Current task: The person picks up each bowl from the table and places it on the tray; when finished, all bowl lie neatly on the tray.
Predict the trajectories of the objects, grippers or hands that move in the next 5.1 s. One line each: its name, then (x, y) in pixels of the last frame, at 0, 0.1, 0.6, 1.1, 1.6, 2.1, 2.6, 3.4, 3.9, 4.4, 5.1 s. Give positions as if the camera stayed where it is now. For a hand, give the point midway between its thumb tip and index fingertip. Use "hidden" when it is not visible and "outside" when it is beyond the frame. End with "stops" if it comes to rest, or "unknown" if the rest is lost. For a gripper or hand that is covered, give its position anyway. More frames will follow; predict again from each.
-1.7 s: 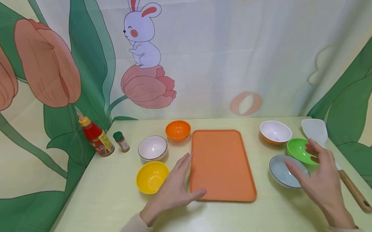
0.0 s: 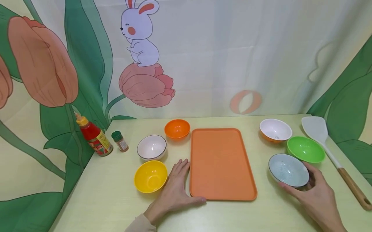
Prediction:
light blue ceramic bowl: (288, 171) (287, 171) (278, 161) (255, 141) (234, 129) (217, 125) (208, 126) (202, 128) (198, 128) stops
right hand: (284, 168) (283, 169) (274, 159) (252, 141) (232, 129) (217, 125) (209, 125) (202, 127) (199, 127) (200, 127) (204, 120)

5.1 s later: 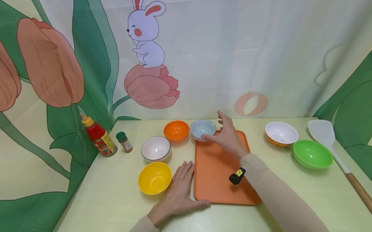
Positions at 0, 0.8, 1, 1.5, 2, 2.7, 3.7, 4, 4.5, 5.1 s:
green bowl: (313, 155) (313, 155) (313, 155) (313, 155) (313, 155) (313, 155) (312, 154) (313, 155) (320, 151) (310, 144)
right hand: (208, 122) (244, 113) (254, 114) (267, 111) (295, 115) (315, 135) (307, 150) (306, 151) (313, 148) (303, 141)

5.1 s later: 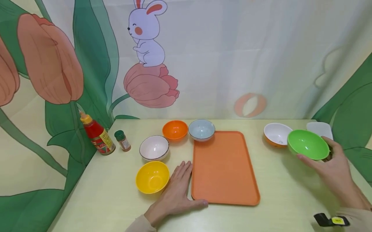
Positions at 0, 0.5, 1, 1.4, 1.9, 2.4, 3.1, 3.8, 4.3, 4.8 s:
green bowl: (308, 145) (279, 129) (254, 121) (243, 120) (235, 126) (232, 131) stops
right hand: (301, 143) (274, 129) (251, 120) (241, 120) (233, 125) (230, 129) (230, 130) (232, 126) (254, 118) (274, 119)

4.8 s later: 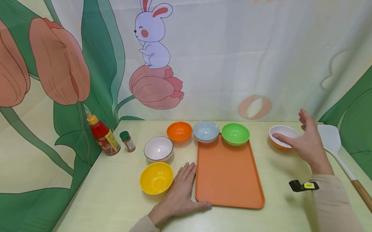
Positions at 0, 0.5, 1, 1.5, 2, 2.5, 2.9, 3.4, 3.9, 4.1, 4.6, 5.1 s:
orange bowl with white interior: (284, 137) (284, 137) (285, 137) (286, 137) (287, 136) (285, 127) (273, 129) (254, 147) (243, 158) stops
right hand: (280, 121) (287, 127) (283, 135) (280, 137) (281, 136) (279, 128) (269, 130) (251, 146) (240, 156) (240, 156) (243, 155) (253, 158)

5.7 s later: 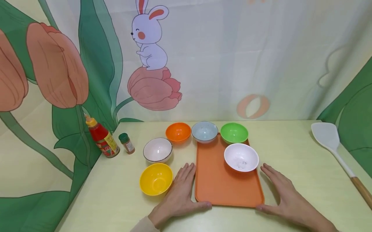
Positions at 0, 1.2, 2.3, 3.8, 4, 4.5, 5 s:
yellow bowl: (156, 179) (156, 179) (156, 180) (196, 164) (202, 158) (208, 154) (208, 155)
left hand: (203, 177) (190, 160) (156, 171) (195, 160) (200, 154) (206, 151) (206, 151)

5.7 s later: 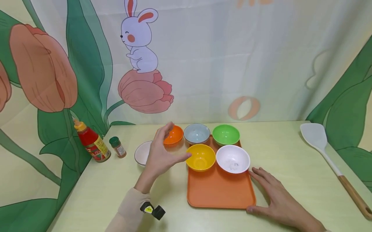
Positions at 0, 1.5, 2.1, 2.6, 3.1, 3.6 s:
cream bowl with dark rim: (144, 153) (149, 154) (149, 154) (149, 153) (159, 151) (179, 158)
left hand: (182, 135) (150, 151) (150, 151) (151, 150) (159, 149) (178, 155)

